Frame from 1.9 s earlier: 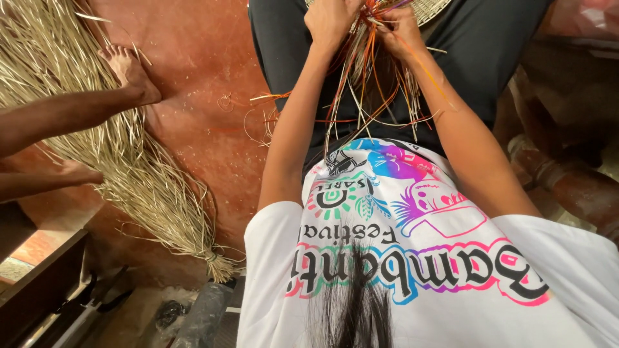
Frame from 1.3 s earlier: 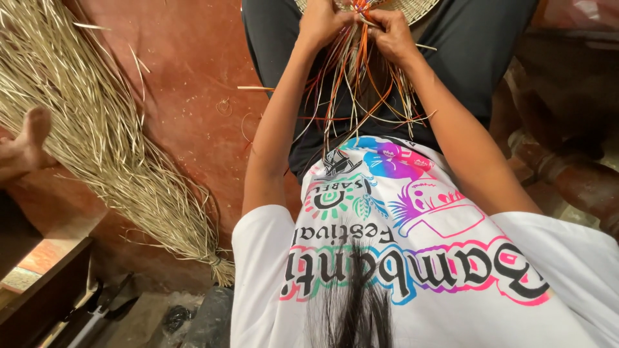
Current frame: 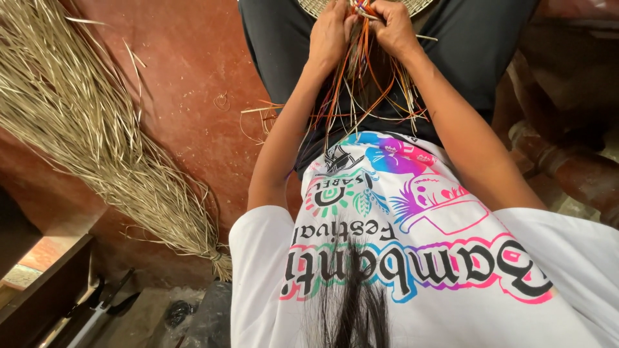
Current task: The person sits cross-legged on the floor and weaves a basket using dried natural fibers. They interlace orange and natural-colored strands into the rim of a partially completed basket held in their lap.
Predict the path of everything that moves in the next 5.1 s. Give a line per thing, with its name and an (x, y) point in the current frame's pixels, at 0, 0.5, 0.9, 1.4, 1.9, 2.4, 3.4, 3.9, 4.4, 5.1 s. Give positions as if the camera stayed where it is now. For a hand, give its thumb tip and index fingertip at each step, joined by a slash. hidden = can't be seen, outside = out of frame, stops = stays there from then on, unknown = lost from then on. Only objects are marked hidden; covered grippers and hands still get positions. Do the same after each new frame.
partly woven straw basket with orange strands: (365, 4) (368, 1) (366, 1) (375, 2) (382, 11) (382, 13) outside outside outside outside
left hand: (353, 15)/(347, 10) (360, 15)/(353, 35) (359, 19)/(355, 27) (360, 13)/(353, 36) (356, 15)/(356, 34) (358, 16)/(357, 34) (350, 10)/(355, 27) (359, 13)/(359, 25) (357, 7)/(361, 11) (364, 7)/(364, 1)
right hand: (371, 20)/(377, 22) (371, 14)/(374, 20) (366, 13)/(374, 18) (367, 19)/outside (385, 35)/(372, 2) (381, 33)/(370, 4) (364, 16)/outside (368, 16)/outside (370, 13)/outside (367, 19)/(371, 6)

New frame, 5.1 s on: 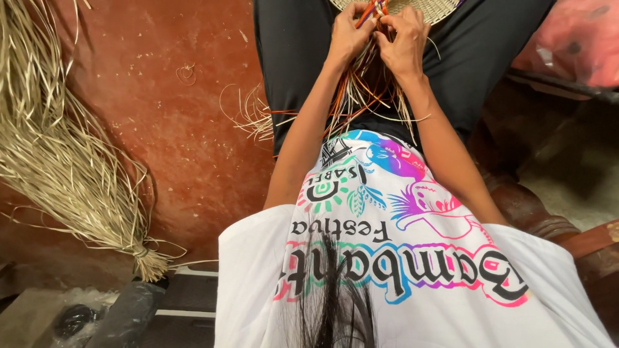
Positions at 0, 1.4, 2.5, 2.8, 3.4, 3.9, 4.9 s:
partly woven straw basket with orange strands: (395, 5) outside outside outside outside outside outside
left hand: (372, 20)/(373, 15) (374, 16)/(367, 28) (374, 10)/(359, 33) (379, 7)/(360, 29) outside/(362, 25) outside/(355, 19) (380, 4)/(361, 26)
right hand: (374, 31)/(381, 20) outside (383, 45)/(382, 50) (379, 48)/(402, 63) outside outside/(386, 2) outside/(386, 5)

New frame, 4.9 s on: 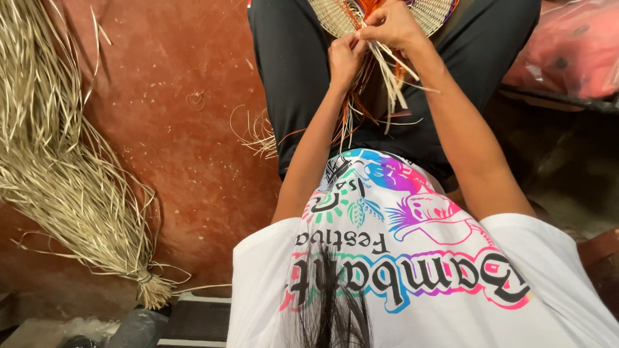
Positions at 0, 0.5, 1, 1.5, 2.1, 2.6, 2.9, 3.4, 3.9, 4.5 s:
partly woven straw basket with orange strands: (383, 10) (375, 16) (376, 18) (389, 30) (386, 27) (383, 24) (382, 21) (383, 17) (384, 17) (380, 19)
left hand: (368, 34)/(352, 53) (366, 29)/(346, 50) (366, 34)/(349, 49) (379, 37)/(368, 53) (376, 53)/(375, 57) (375, 53)/(376, 39) (373, 49)/(376, 45) (375, 41)/(376, 45) (380, 41)/(378, 40) (375, 41)/(372, 36)
right hand: (361, 28)/(375, 34) (376, 28)/(374, 23) (379, 32)/(380, 33) (373, 65)/(367, 75) (381, 48)/(379, 54) (381, 41)/(384, 48) (378, 43)/(378, 47) (382, 37)/(389, 53) (368, 57)/(376, 53) (379, 56)/(391, 43)

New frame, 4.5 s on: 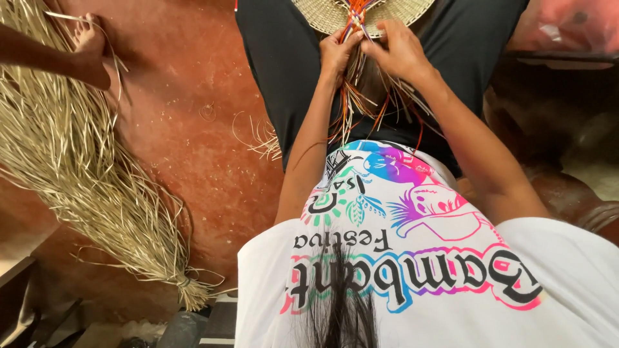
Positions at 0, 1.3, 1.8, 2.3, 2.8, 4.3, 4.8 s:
partly woven straw basket with orange strands: (364, 10) (353, 36) (356, 45) (359, 44) (358, 44) (358, 41) (357, 32)
left hand: (363, 32)/(360, 28) (346, 45)/(344, 63) (349, 48)/(350, 63) (349, 50)/(350, 64) (348, 51)/(348, 66) (349, 53)/(353, 66) (344, 42)/(342, 56)
right hand: (366, 47)/(379, 32) (356, 47)/(365, 54) (359, 51)/(368, 59) (357, 50)/(370, 61) (357, 52)/(370, 63) (362, 62)/(357, 51) (357, 35)/(359, 40)

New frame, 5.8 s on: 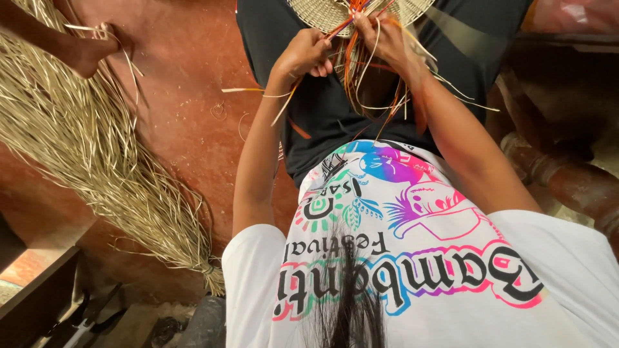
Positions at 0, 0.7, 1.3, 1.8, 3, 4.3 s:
partly woven straw basket with orange strands: (360, 11) (360, 15) (359, 22) (368, 19) (372, 25) (367, 29)
left hand: (328, 39)/(325, 50) (335, 23)/(326, 33) (378, 65)/(353, 71) (364, 18)/(349, 37) (365, 33)/(351, 43) (365, 55)/(364, 66)
right hand: (356, 14)/(362, 33) (350, 20)/(356, 35) (354, 41)/(360, 32) (364, 42)/(361, 42) (366, 56)/(361, 45) (371, 52)/(368, 50)

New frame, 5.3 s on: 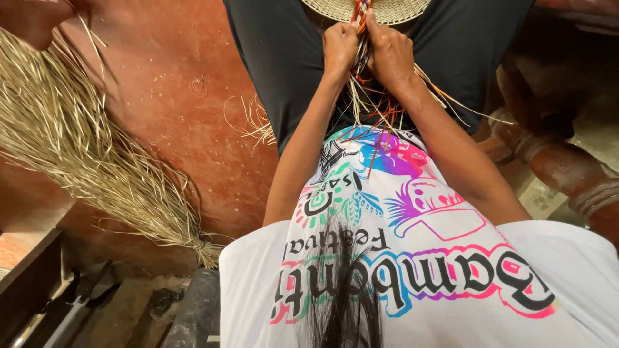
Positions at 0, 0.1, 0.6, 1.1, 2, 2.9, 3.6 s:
partly woven straw basket with orange strands: (366, 7) (367, 7) hidden hidden (349, 1) (380, 3) outside
left hand: (352, 23)/(355, 37) (353, 22)/(356, 36) outside/(324, 17) outside/(320, 15) (337, 4)/(335, 16) (356, 11)/(353, 21) (354, 5)/(353, 15)
right hand: (382, 44)/(369, 7) (382, 42)/(370, 7) (362, 17)/(348, 8) unknown

